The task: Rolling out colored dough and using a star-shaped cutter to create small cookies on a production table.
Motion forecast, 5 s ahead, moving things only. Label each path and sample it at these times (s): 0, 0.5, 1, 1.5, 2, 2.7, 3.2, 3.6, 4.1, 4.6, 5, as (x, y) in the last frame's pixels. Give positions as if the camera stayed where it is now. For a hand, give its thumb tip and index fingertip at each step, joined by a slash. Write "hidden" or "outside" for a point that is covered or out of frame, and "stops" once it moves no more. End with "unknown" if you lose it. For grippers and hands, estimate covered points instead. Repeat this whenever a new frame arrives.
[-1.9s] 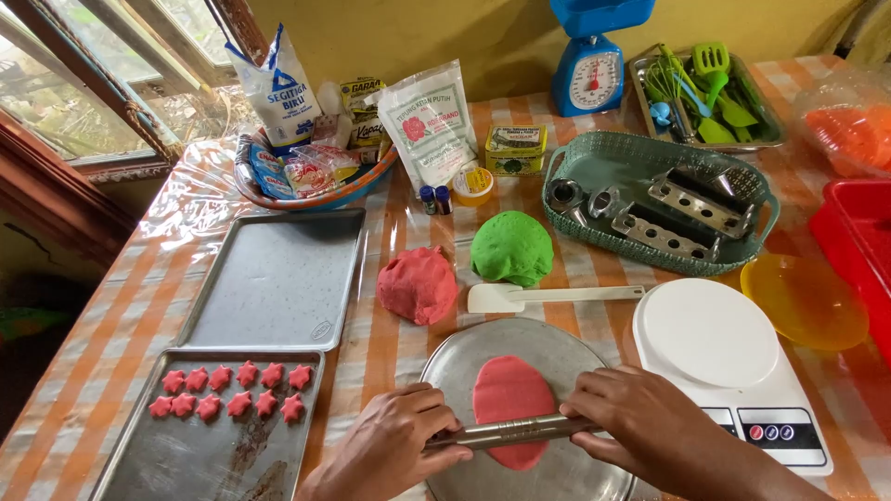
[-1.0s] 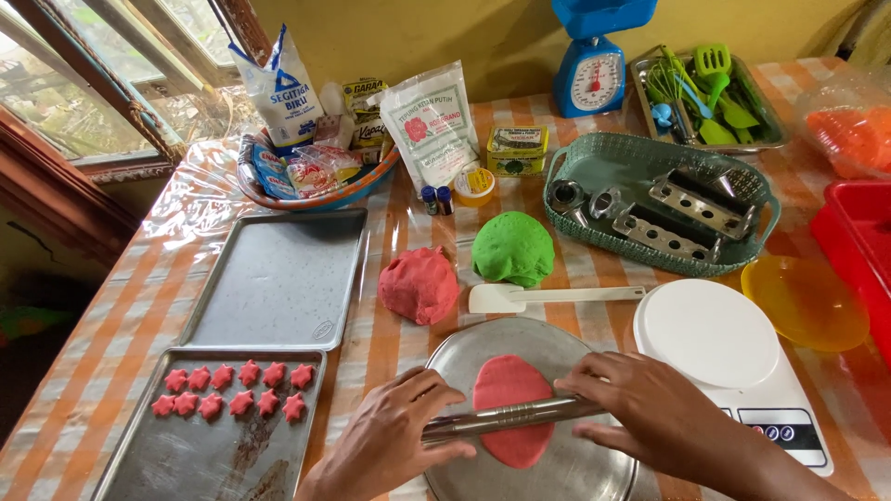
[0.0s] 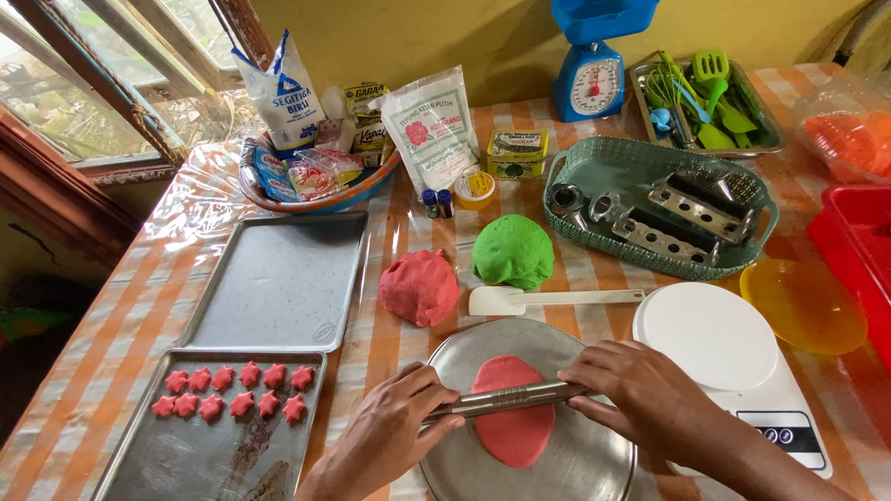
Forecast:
metal rolling pin: (508, 399) (505, 392) (502, 386) (502, 377) (500, 365) (499, 357) (509, 415) (510, 413) (509, 407) (507, 400) (503, 391)
left hand: (463, 419)/(459, 400) (458, 414)/(450, 397) (454, 412)/(445, 390) (452, 408)/(447, 380) (444, 383)/(445, 355) (438, 377)/(450, 348) (457, 442)/(466, 417) (462, 434)/(461, 416) (462, 430)/(450, 413) (462, 436)/(457, 400) (456, 413)/(456, 385)
right hand: (571, 406)/(557, 382) (569, 399)/(562, 384) (565, 392)/(559, 375) (566, 385)/(554, 364) (568, 367)/(548, 334) (594, 357)/(545, 328) (591, 414)/(581, 410) (584, 417)/(565, 395) (569, 416)/(563, 397) (576, 418)/(552, 377) (566, 395)/(552, 369)

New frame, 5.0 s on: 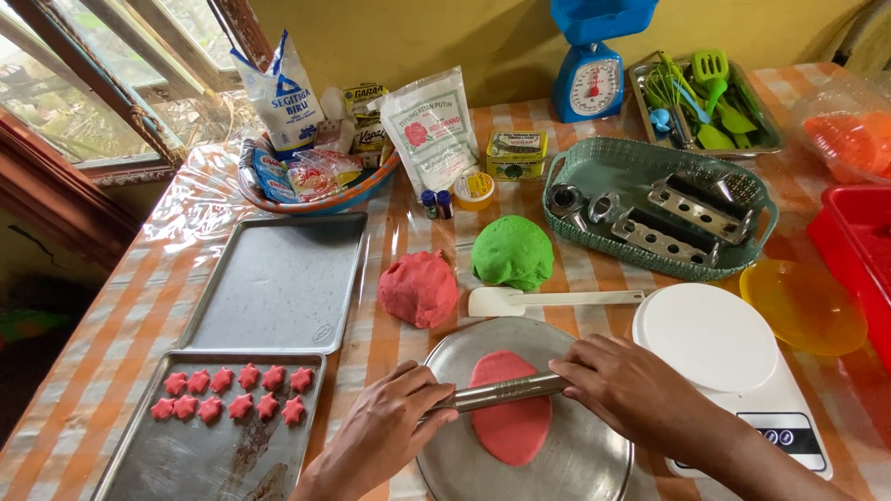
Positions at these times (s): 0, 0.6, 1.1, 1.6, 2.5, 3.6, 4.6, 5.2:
metal rolling pin: (503, 392) (502, 384) (503, 377) (502, 365) (499, 352) (503, 376) (505, 389) (508, 401)
left hand: (455, 415)/(455, 387) (453, 408)/(456, 384) (454, 404)/(453, 380) (450, 390)/(451, 361) (436, 378)/(448, 344) (450, 398)/(456, 377) (464, 402)/(457, 384) (477, 416)/(463, 382)
right hand: (566, 397)/(551, 371) (564, 393)/(555, 375) (567, 386)/(559, 366) (563, 366)/(546, 335) (588, 345)/(544, 322) (560, 381)/(549, 367) (575, 394)/(538, 367) (554, 416)/(534, 372)

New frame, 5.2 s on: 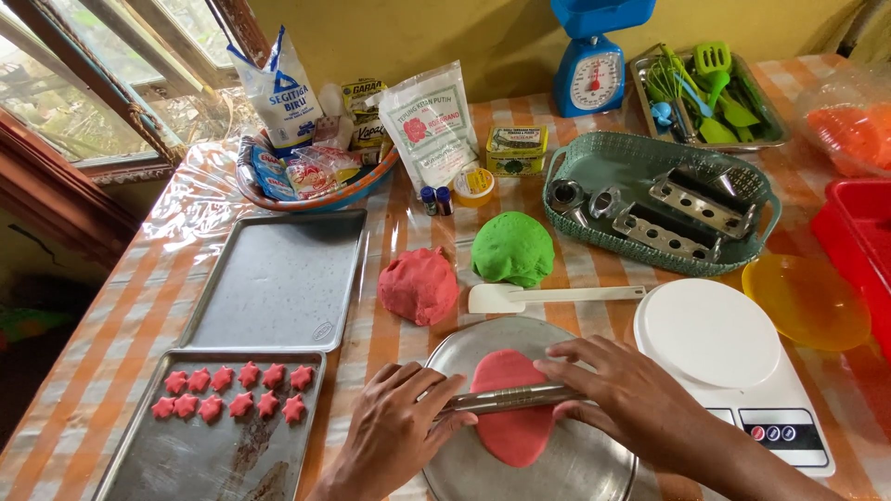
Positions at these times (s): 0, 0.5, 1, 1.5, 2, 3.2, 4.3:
metal rolling pin: (508, 399) (511, 410) (514, 418) (513, 412) (512, 412) (515, 435) (518, 445)
left hand: (477, 414)/(462, 380) (473, 432)/(463, 416) (474, 428)/(459, 425) (478, 429)/(458, 415) (474, 428)/(469, 406) (483, 463)/(472, 437) (491, 462)/(469, 442)
right hand: (554, 414)/(534, 370) (561, 422)/(552, 408) (566, 424)/(555, 407) (565, 428)/(565, 411) (567, 411)/(548, 393) (574, 450)/(569, 428) (571, 457)/(579, 442)

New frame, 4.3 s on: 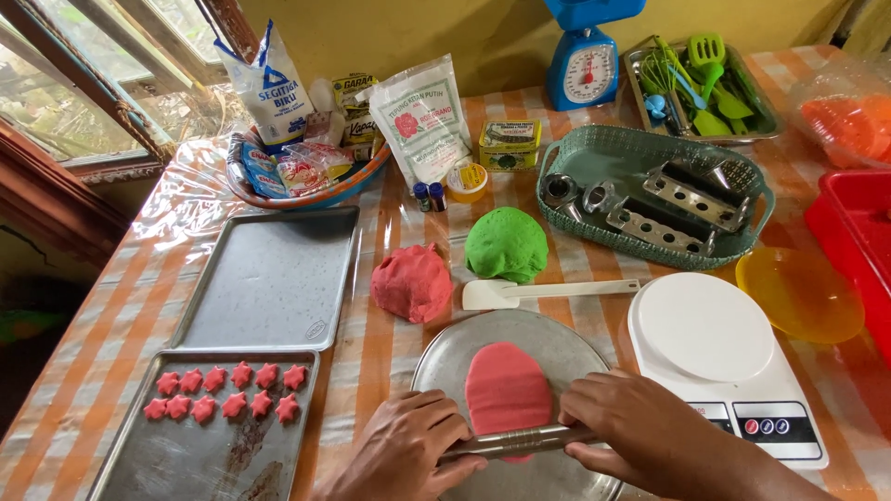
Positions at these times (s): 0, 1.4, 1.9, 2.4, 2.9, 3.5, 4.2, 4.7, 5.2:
metal rolling pin: (512, 443) (506, 412) (507, 402) (506, 397) (502, 387) (503, 373) (507, 387) (506, 373) (503, 368)
round metal plate: (519, 409) (519, 409) (519, 409) (519, 409) (519, 409) (523, 410) (531, 425) stops
left hand: (486, 461)/(463, 441) (474, 451)/(454, 403) (460, 424)/(446, 413) (460, 421)/(451, 404) (459, 417)/(445, 398) (453, 389)/(450, 369) (460, 412)/(451, 373) (450, 389)/(454, 362) (448, 387)/(453, 362)
right hand: (566, 455)/(574, 439) (570, 425)/(550, 386) (568, 406)/(561, 389) (564, 405)/(563, 394) (564, 403)/(556, 376) (561, 378)/(545, 346) (573, 398)/(555, 366) (594, 381)/(554, 350) (590, 374)/(550, 343)

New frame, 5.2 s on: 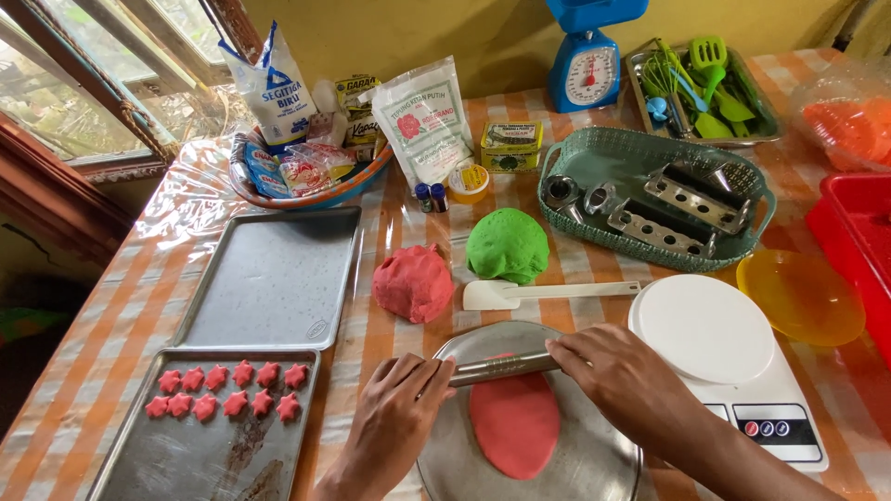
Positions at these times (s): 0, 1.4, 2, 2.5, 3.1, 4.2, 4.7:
metal rolling pin: (503, 367) (507, 400) (505, 386) (502, 380) (500, 370) (497, 353) (505, 411)
left hand: (448, 386)/(453, 361) (456, 424)/(451, 398) (449, 403)/(452, 386) (445, 403)/(448, 382) (446, 390)/(446, 366) (421, 378)/(441, 342) (452, 442)/(448, 417)
right hand: (590, 375)/(550, 343) (574, 405)/(563, 377) (572, 396)/(551, 364) (582, 382)/(554, 359) (584, 366)/(553, 347) (588, 351)/(541, 322) (587, 416)/(557, 401)

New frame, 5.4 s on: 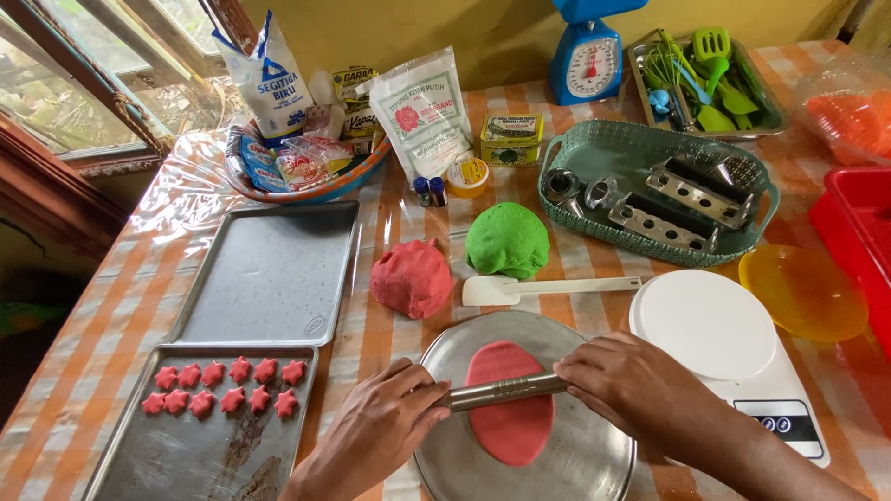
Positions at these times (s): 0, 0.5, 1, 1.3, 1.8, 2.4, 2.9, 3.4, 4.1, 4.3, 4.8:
metal rolling pin: (501, 391) (501, 385) (501, 375) (498, 366) (494, 360) (494, 352) (499, 386) (507, 392) (509, 413) (506, 416) (509, 428)
left hand: (447, 412)/(448, 387) (453, 410)/(446, 389) (449, 405)/(441, 386) (443, 388)/(442, 366) (440, 387)/(442, 355) (433, 376)/(439, 344) (450, 412)/(442, 390) (451, 410)/(449, 398) (460, 447)/(447, 421) (466, 455)/(448, 422) (465, 466)/(444, 439)
right hand: (567, 393)/(555, 376) (565, 391)/(554, 368) (573, 384)/(566, 369) (579, 369)/(548, 340) (586, 366)/(544, 331) (583, 348)/(541, 318) (575, 385)/(550, 363) (571, 390)/(554, 374) (575, 423)/(569, 408) (576, 435)/(562, 403) (579, 431)/(574, 423)

